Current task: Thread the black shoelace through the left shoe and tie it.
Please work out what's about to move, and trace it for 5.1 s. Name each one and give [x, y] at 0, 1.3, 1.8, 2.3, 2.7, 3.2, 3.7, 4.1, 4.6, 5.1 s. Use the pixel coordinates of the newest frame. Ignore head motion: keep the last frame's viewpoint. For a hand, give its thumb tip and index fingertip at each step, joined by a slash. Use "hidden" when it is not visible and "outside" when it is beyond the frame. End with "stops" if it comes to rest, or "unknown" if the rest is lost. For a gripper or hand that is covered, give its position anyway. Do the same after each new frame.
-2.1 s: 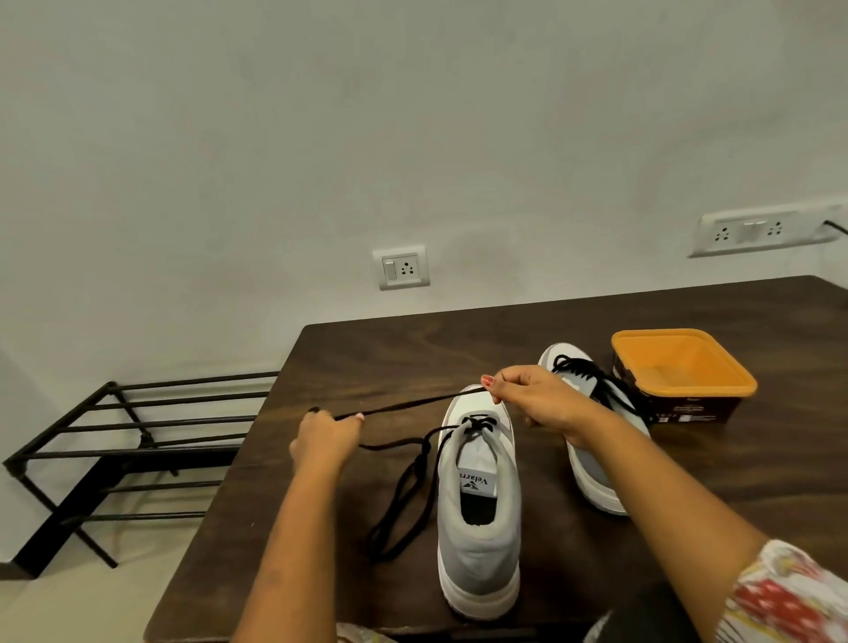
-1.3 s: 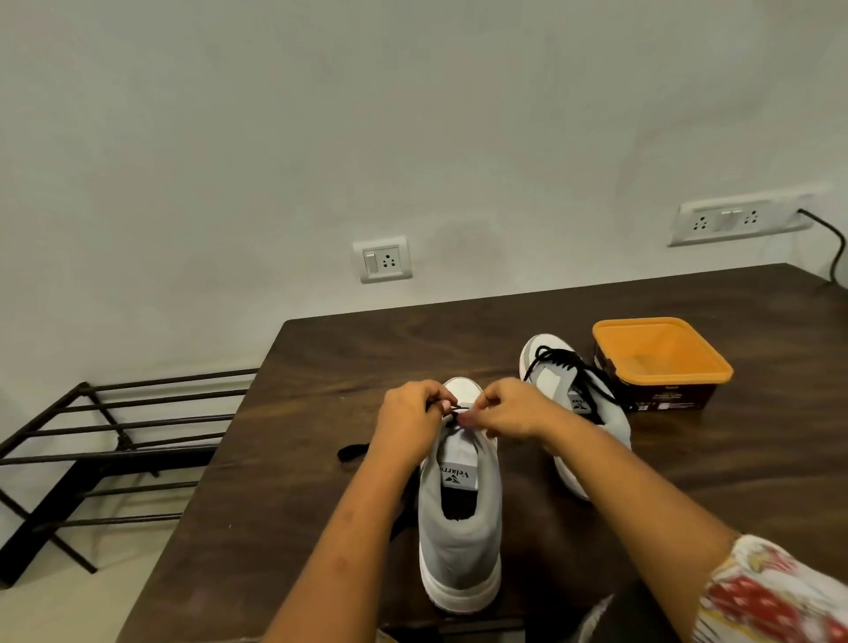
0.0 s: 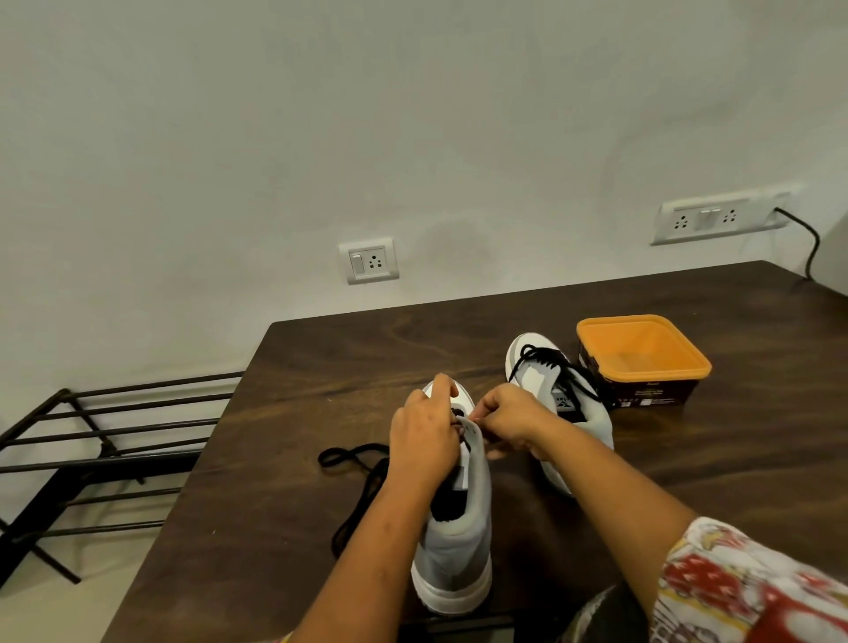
grey and white sneaker: [454, 497] [451, 485] [450, 485] [451, 481] [450, 481] [449, 479] [444, 478] [430, 476] [429, 478] [426, 484]
black shoelace: [371, 471] [471, 406] [454, 411] [471, 389] [474, 406] [465, 389] [466, 385] [460, 382] [468, 380] [478, 408]
left hand: [450, 412]/[451, 386] [427, 422]/[422, 408] [413, 416]/[419, 409] [417, 414]/[429, 396] [414, 417]/[421, 405] [414, 417]/[419, 403] [405, 413]/[422, 392] [394, 407]/[410, 384] [400, 408]/[416, 394] [466, 372]/[481, 378]
right hand: [471, 425]/[468, 429] [546, 330]/[535, 330] [485, 383]/[479, 397] [519, 331]/[504, 338] [488, 334]/[491, 345] [506, 325]/[493, 342] [537, 309]/[518, 319] [540, 311]/[522, 324] [501, 314]/[494, 314] [467, 313]/[450, 296]

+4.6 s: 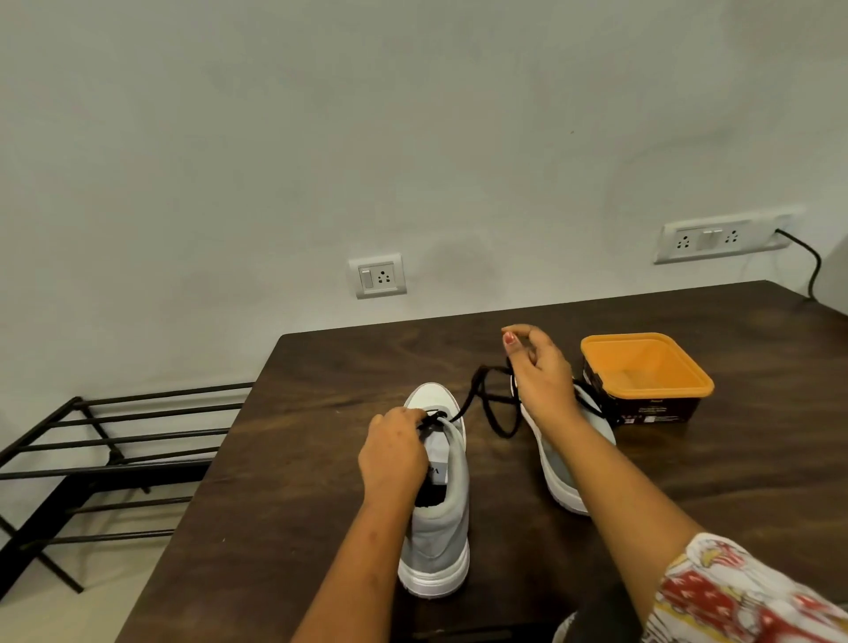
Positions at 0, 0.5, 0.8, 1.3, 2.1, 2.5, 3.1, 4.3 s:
black shoelace: [474, 395] [485, 423] [457, 423] [492, 467] [485, 467] [478, 465] [417, 423] [411, 424]
left hand: [408, 421]/[423, 408] [474, 388]/[487, 393] [406, 389]/[412, 402] [501, 437]/[498, 436] [428, 416]/[413, 401] [394, 428]/[407, 433] [396, 431]/[409, 435] [371, 428]/[381, 427]
right hand: [507, 332]/[501, 332] [475, 330]/[459, 314] [524, 354]/[500, 350] [449, 377]/[441, 405] [465, 394]/[460, 402] [449, 412]/[451, 422] [421, 414]/[426, 428] [420, 430]/[405, 423]

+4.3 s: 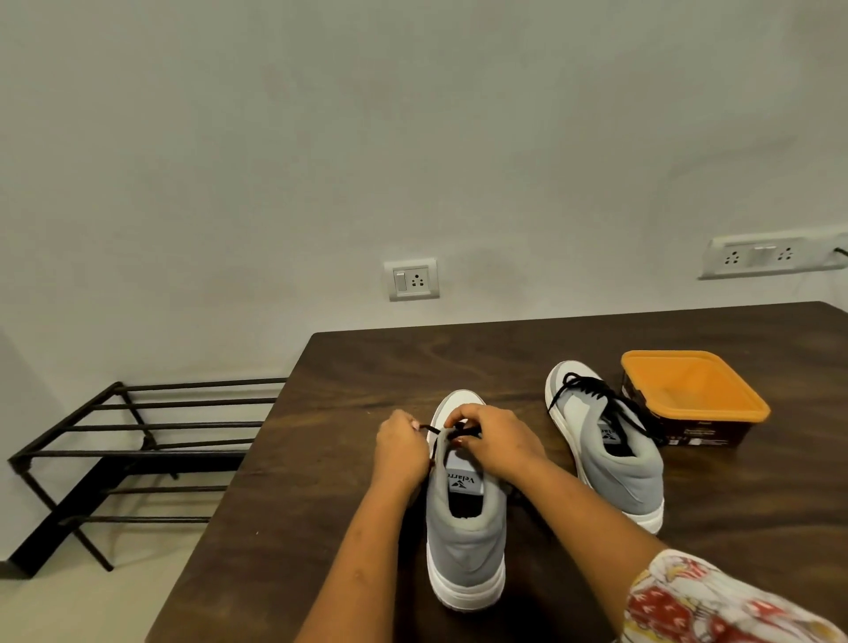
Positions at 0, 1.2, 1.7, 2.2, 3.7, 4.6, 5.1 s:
black shoelace: [448, 430] [422, 445] [430, 429] [420, 463] [428, 454] [416, 473] [421, 436]
left hand: [407, 431]/[417, 430] [377, 377]/[385, 398] [344, 376]/[346, 373] [419, 428]/[418, 434] [425, 453]/[419, 469] [432, 452]/[438, 460] [400, 422]/[395, 433]
right hand: [456, 437]/[442, 428] [459, 443]/[442, 430] [463, 440]/[445, 427] [462, 443]/[443, 431] [474, 443]/[447, 430] [483, 440]/[442, 430] [485, 437]/[437, 433]

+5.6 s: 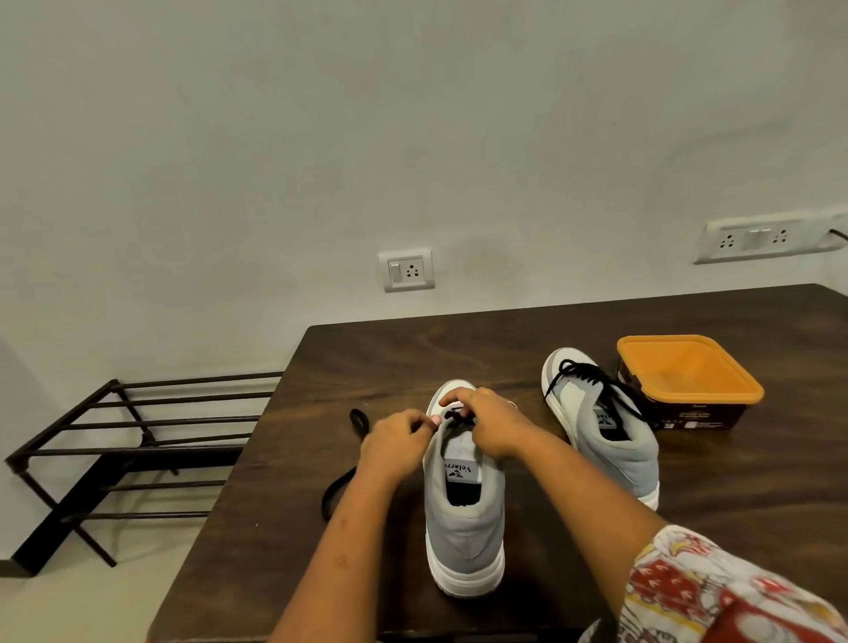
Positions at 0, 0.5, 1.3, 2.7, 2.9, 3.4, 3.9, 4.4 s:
black shoelace: [440, 426] [426, 444] [420, 435] [378, 471] stops
left hand: [434, 413]/[432, 428] [406, 394]/[414, 416] [359, 425]/[347, 432] [463, 402]/[464, 399] [461, 405]/[466, 403] [470, 425]/[468, 437] [468, 407]/[471, 415] [476, 420]/[473, 428]
right hand: [484, 425]/[438, 406] [485, 426]/[437, 408] [487, 371]/[476, 379] [488, 429]/[470, 421] [495, 431]/[486, 433] [497, 431]/[482, 432] [503, 423]/[479, 429] [504, 436]/[479, 434]

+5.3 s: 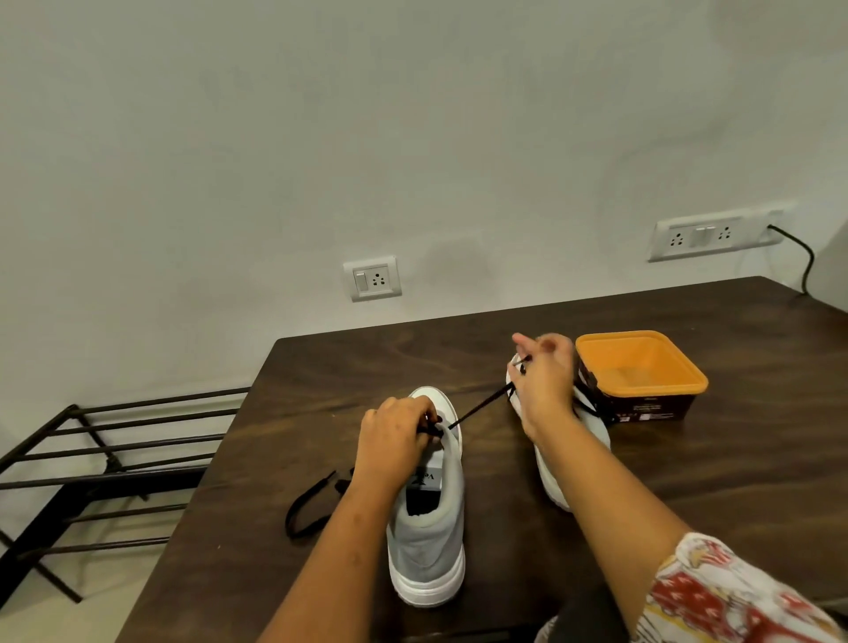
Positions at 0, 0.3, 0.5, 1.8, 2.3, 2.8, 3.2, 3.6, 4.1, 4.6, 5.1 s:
black shoelace: [453, 424] [430, 426] [449, 421] [446, 429] [428, 426] [414, 429] [371, 419] [409, 420] [412, 421] [427, 420] [447, 421]
left hand: [432, 424]/[433, 415] [427, 422]/[430, 413] [424, 419]/[429, 411] [418, 419]/[420, 410] [408, 421]/[404, 443] [371, 425]/[388, 432] [372, 375]/[387, 357] [336, 403]/[342, 359] [309, 458]/[319, 461] [421, 385]/[417, 400] [431, 399]/[437, 390]
right hand: [537, 344]/[531, 334] [444, 420]/[456, 449] [492, 352]/[477, 364] [467, 369]/[476, 394] [437, 405]/[442, 405] [446, 431]/[437, 424] [403, 410]/[391, 406] [417, 363]/[421, 386] [442, 350]/[439, 372] [435, 383]/[431, 388] [423, 388]/[433, 388]

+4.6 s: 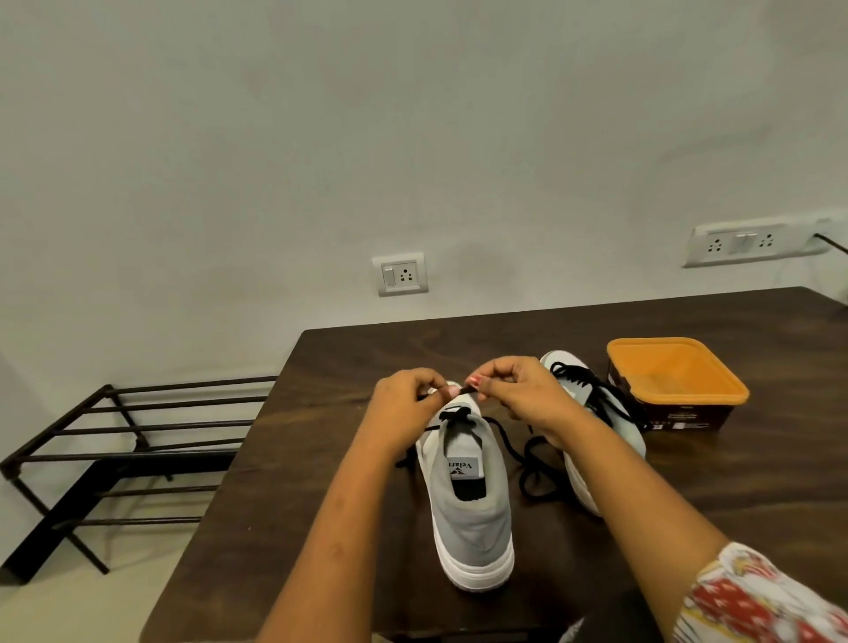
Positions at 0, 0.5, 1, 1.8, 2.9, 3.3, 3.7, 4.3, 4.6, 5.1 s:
grey and white sneaker: [465, 488] [465, 488] [470, 487] [472, 487] [472, 488] [471, 485] [471, 485] [490, 461] [464, 491] [452, 481]
black shoelace: [461, 416] [480, 419] [471, 429] [478, 428] [528, 469] [504, 424] [473, 416] [501, 393] [513, 427] [493, 427]
left hand: [456, 382]/[452, 395] [466, 396]/[471, 387] [460, 413]/[464, 408] [468, 413]/[470, 404] [482, 409]/[478, 404] [468, 411]/[463, 410] [405, 384]/[408, 385] [489, 435]/[468, 392] [444, 433]/[461, 408] [423, 421]/[433, 404]
right hand: [471, 380]/[466, 385] [457, 384]/[468, 385] [483, 437]/[481, 434] [488, 435]/[488, 430] [495, 424]/[488, 430] [581, 381]/[569, 372] [509, 425]/[516, 426] [530, 370]/[519, 371] [592, 365]/[591, 360] [489, 376]/[495, 405]

